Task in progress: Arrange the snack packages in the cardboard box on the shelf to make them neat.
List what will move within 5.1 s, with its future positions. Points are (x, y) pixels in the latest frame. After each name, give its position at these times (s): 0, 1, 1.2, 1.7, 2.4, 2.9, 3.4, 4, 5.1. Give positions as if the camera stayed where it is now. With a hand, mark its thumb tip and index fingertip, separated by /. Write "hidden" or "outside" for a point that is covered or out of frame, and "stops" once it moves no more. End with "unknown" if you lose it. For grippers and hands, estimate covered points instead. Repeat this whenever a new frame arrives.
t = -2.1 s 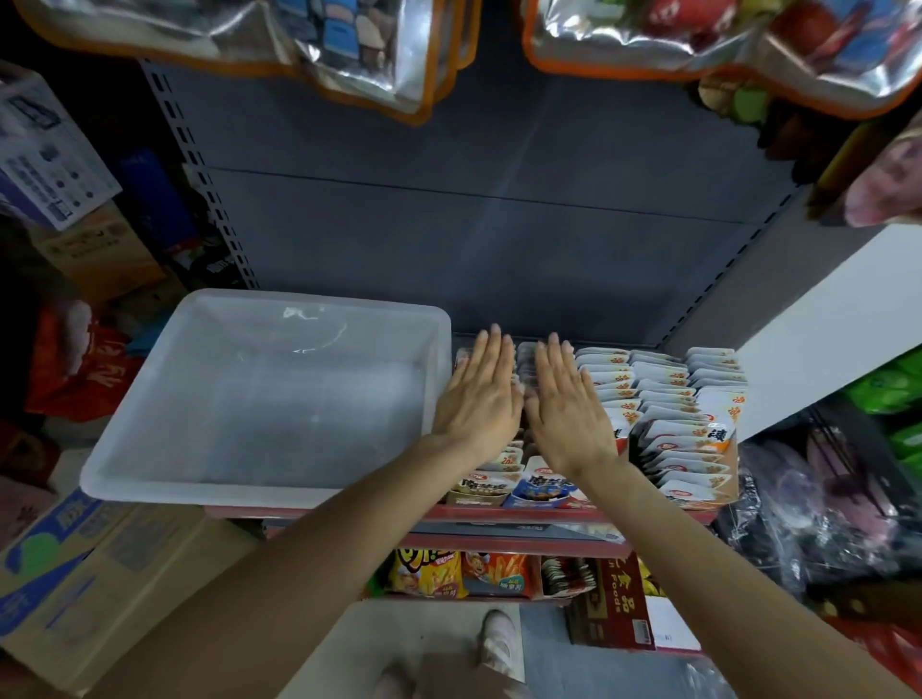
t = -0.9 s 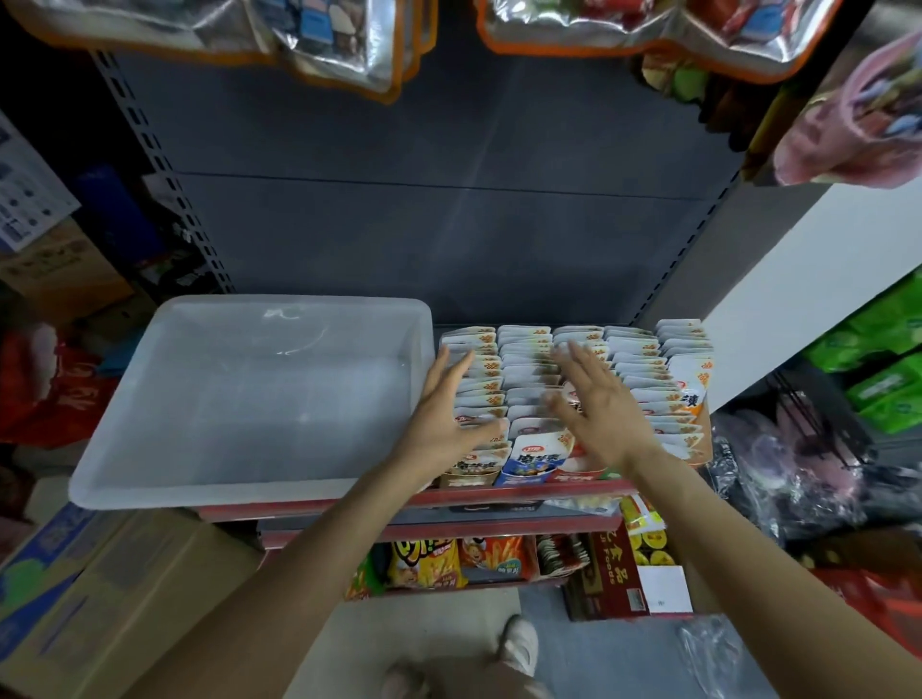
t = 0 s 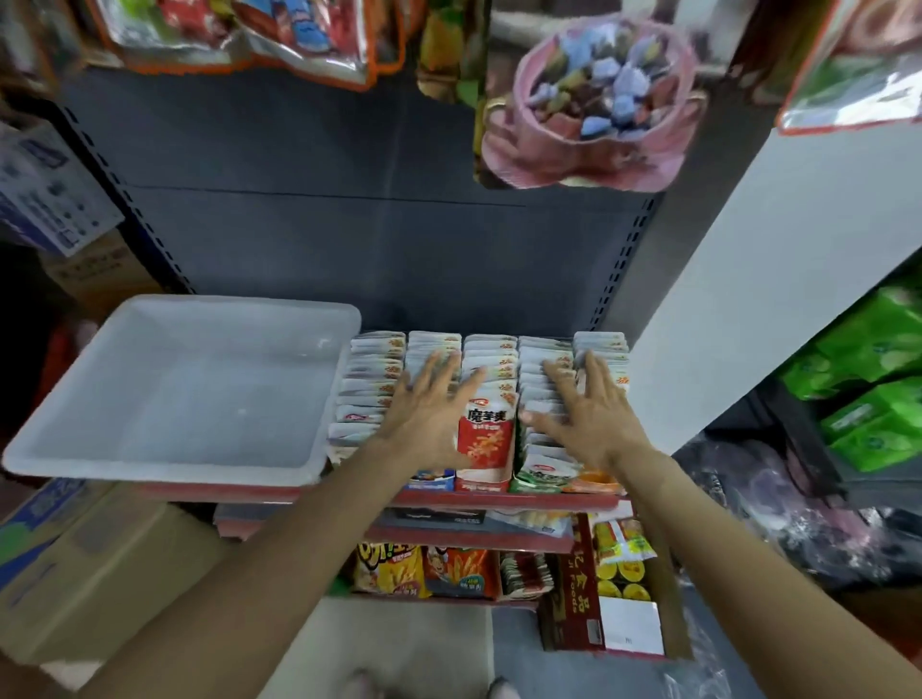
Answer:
orange and white snack packet: (617, 382) (596, 432) (596, 430) (602, 433) (601, 432) (597, 421) (603, 420) (606, 421) (607, 432)
left hand: (475, 459)/(482, 359) (602, 391)/(605, 320) (602, 397)/(609, 327) (592, 415)/(604, 339) (590, 409)/(606, 348) (592, 405)/(599, 333) (610, 401)/(619, 318) (615, 402)/(621, 327) (611, 376)/(610, 336)
right hand: (525, 409)/(549, 355) (603, 454)/(609, 415) (608, 435)/(617, 430) (605, 444)/(633, 405) (602, 431)/(616, 441) (598, 424)/(618, 419) (597, 420)/(610, 414) (603, 409)/(608, 378) (602, 404)/(627, 346)

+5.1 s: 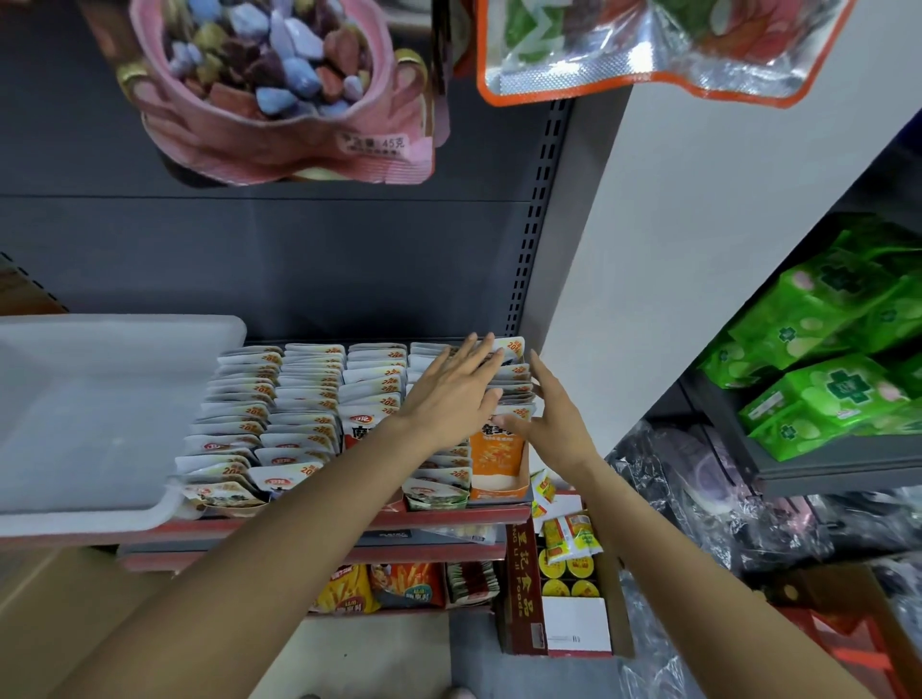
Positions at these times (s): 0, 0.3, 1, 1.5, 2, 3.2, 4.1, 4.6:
left hand: (499, 383)/(501, 339) (493, 376)/(494, 337) (479, 356)/(493, 327) (481, 345)/(477, 335) (495, 343)/(511, 314) (499, 375)/(516, 356) (495, 351)/(495, 318) (489, 351)/(505, 350)
right hand: (492, 413)/(520, 348) (494, 411)/(525, 347) (496, 412)/(529, 342) (495, 406)/(529, 339) (491, 406)/(514, 352) (509, 423)/(535, 371) (512, 403)/(530, 407) (514, 398)/(518, 367)

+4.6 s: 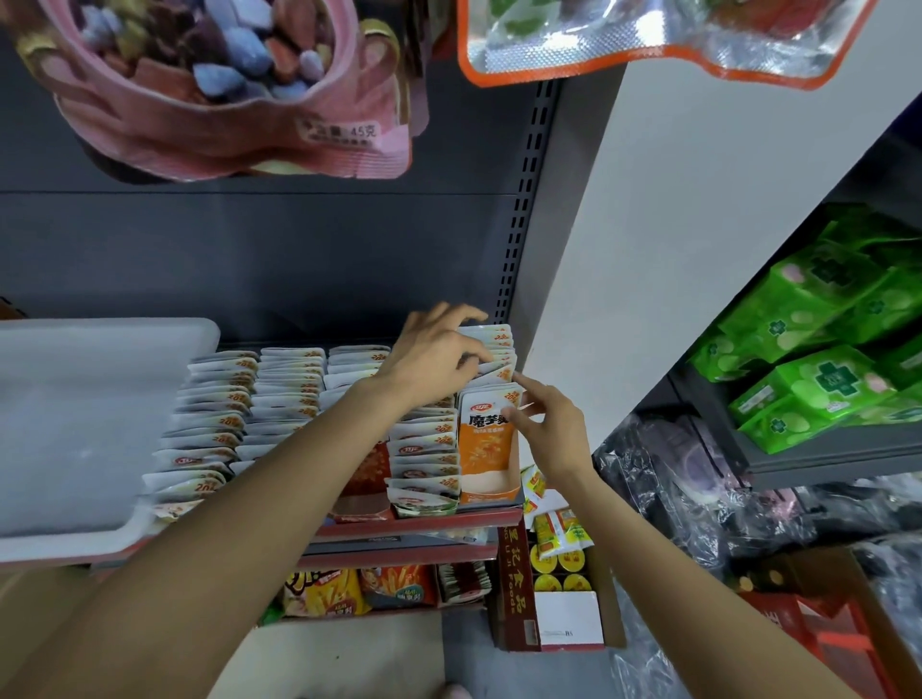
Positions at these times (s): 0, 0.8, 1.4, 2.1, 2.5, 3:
orange and white snack packet: (488, 435) (494, 433) (492, 435) (486, 441) (485, 441) (497, 416)
left hand: (478, 351)/(494, 350) (475, 350)/(493, 359) (484, 372)/(498, 362) (477, 380)/(483, 333) (452, 372)/(446, 327) (318, 416)/(312, 368)
right hand: (504, 400)/(508, 368) (511, 392)/(530, 408) (505, 401)/(520, 379) (493, 400)/(505, 358) (493, 393)/(515, 339) (404, 405)/(414, 359)

